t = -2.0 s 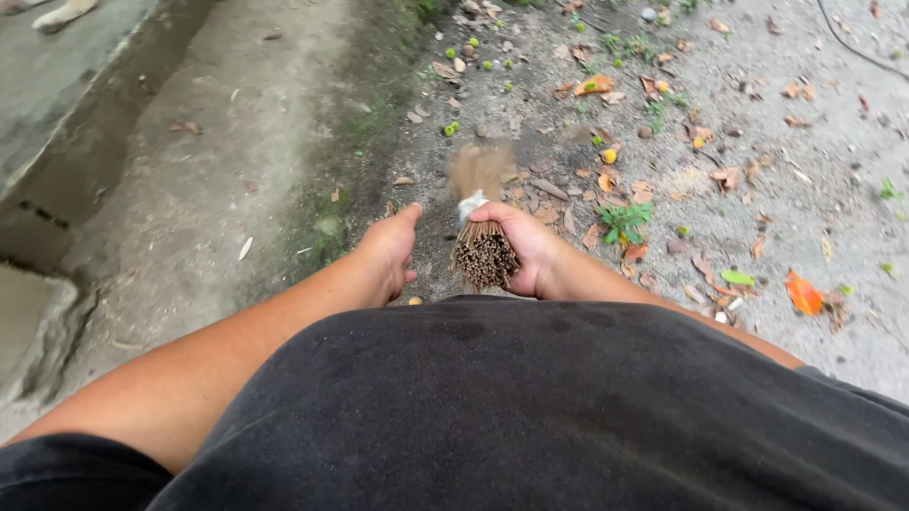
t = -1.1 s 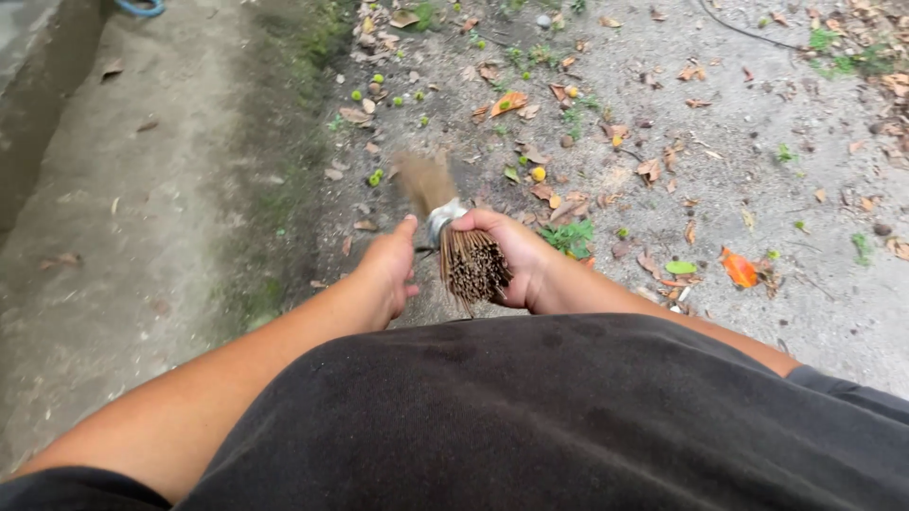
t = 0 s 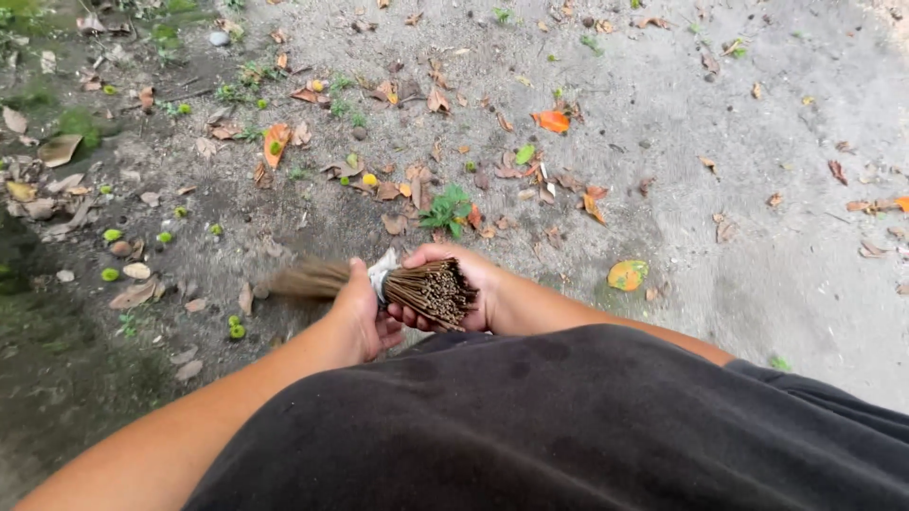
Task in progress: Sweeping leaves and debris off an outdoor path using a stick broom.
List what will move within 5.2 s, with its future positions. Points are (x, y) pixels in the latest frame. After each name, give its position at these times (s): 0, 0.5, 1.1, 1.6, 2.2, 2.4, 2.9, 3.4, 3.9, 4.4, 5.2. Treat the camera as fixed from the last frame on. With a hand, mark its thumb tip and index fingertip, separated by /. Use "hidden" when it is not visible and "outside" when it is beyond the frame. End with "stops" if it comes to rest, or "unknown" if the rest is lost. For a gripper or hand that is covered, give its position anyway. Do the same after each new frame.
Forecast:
stick broom: (384, 280) (452, 137) (476, 109) (476, 174) (369, 155) (397, 155) (359, 155) (406, 106) (501, 295) (507, 228) (580, 224)
left hand: (360, 264)/(396, 291) (393, 141)/(412, 179) (467, 95)/(472, 146) (499, 192)/(496, 223) (403, 178)/(407, 199) (427, 171)/(426, 202) (401, 131)/(403, 165) (435, 101)/(443, 146) (484, 182)/(469, 202) (518, 160)/(505, 183) (593, 120)/(579, 140)
right hand: (411, 266)/(397, 294) (453, 155)/(467, 139) (488, 111)/(475, 131) (460, 173)/(459, 187) (369, 155)/(349, 167) (386, 162)/(372, 176) (373, 120)/(357, 129) (350, 92)/(391, 102) (515, 273)/(504, 285) (503, 217)/(494, 229) (572, 212)/(593, 231)

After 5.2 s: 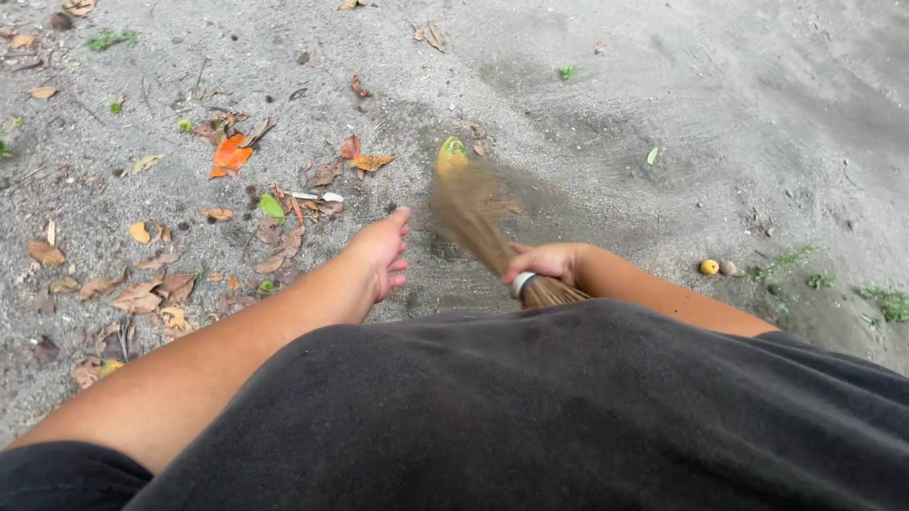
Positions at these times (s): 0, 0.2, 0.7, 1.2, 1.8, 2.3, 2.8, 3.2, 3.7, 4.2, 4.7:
stick broom: (511, 270) (480, 236) (619, 137) (593, 51) outside outside outside outside outside outside outside
yellow-green oval leaf: (452, 156) (368, 130) (385, 110) (385, 110) hidden hidden hidden hidden hidden hidden hidden
left hand: (404, 212)/(411, 232) (405, 190)/(412, 213) (493, 73)/(496, 100) (505, 23)/(508, 50) outside outside outside outside outside outside outside
right hand: (509, 283)/(509, 249) (488, 246)/(484, 217) (607, 150)/(608, 161) (604, 58)/(591, 41) outside/(478, 20) outside outside outside outside outside outside

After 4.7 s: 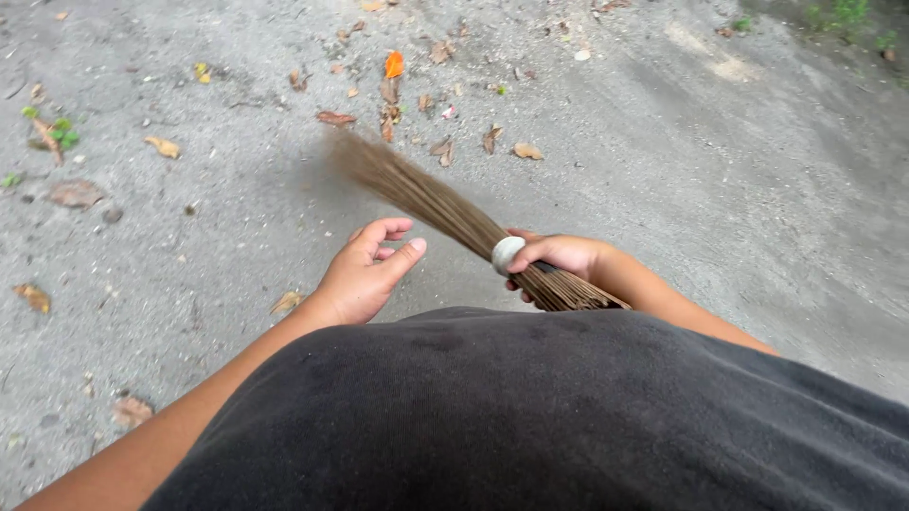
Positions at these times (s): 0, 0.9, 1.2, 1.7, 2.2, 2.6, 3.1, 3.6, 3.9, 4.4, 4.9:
stick broom: (486, 238) (466, 64) (573, 73) (540, 77) (627, 43) outside (553, 10) outside outside outside outside
bright orange leaf: (393, 64) (393, 64) (393, 64) (413, 11) outside outside outside outside (264, 35) stops
left hand: (420, 246)/(410, 228) (417, 13)/(416, 19) outside outside outside outside outside outside outside outside outside
right hand: (510, 268)/(500, 236) (486, 73)/(478, 94) (565, 79)/(563, 89) (605, 81)/(602, 89) (625, 24)/(620, 34) outside outside/(550, 26) outside outside outside outside

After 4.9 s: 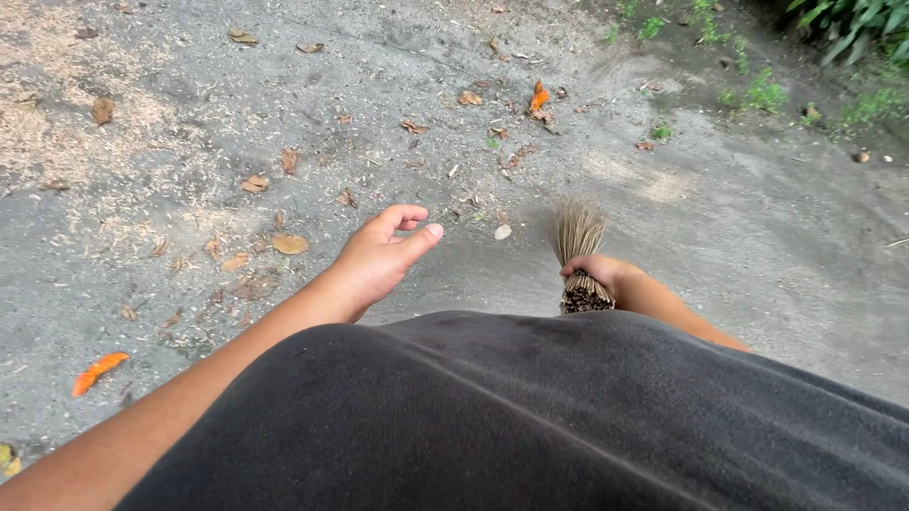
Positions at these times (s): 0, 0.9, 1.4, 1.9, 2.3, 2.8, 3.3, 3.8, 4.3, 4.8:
stick broom: (579, 261) (627, 170) (590, 123) (662, 117) (571, 53) (688, 72) outside (696, 34) outside (809, 19)
curled orange leaf: (538, 97) (538, 97) (538, 97) (538, 97) (538, 97) (538, 97) outside outside outside hidden
left hand: (440, 229)/(426, 216) (519, 120)/(499, 122) (590, 83)/(564, 90) (591, 29)/(573, 35) (574, 6)/(556, 20) outside outside outside outside outside
right hand: (559, 273)/(560, 279) (614, 167)/(609, 179) (620, 123)/(606, 145) (646, 119)/(644, 135) (596, 52)/(571, 66) (675, 67)/(667, 79) outside/(686, 11) (692, 32)/(682, 52) outside (799, 13)/(790, 28)

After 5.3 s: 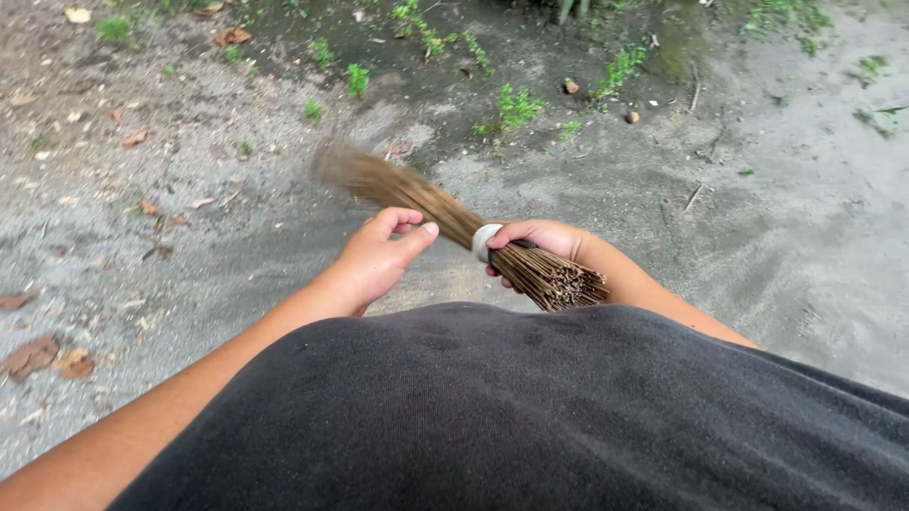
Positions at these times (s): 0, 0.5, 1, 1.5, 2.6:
stick broom: (472, 233) (423, 222) (468, 112) (443, 86) outside
left hand: (433, 229)/(420, 220) (393, 169)/(383, 168) (395, 104)/(384, 110) (428, 36)/(409, 48) outside
right hand: (492, 242)/(475, 245) (438, 236)/(428, 232) (475, 122)/(470, 134) (466, 83)/(447, 92) outside

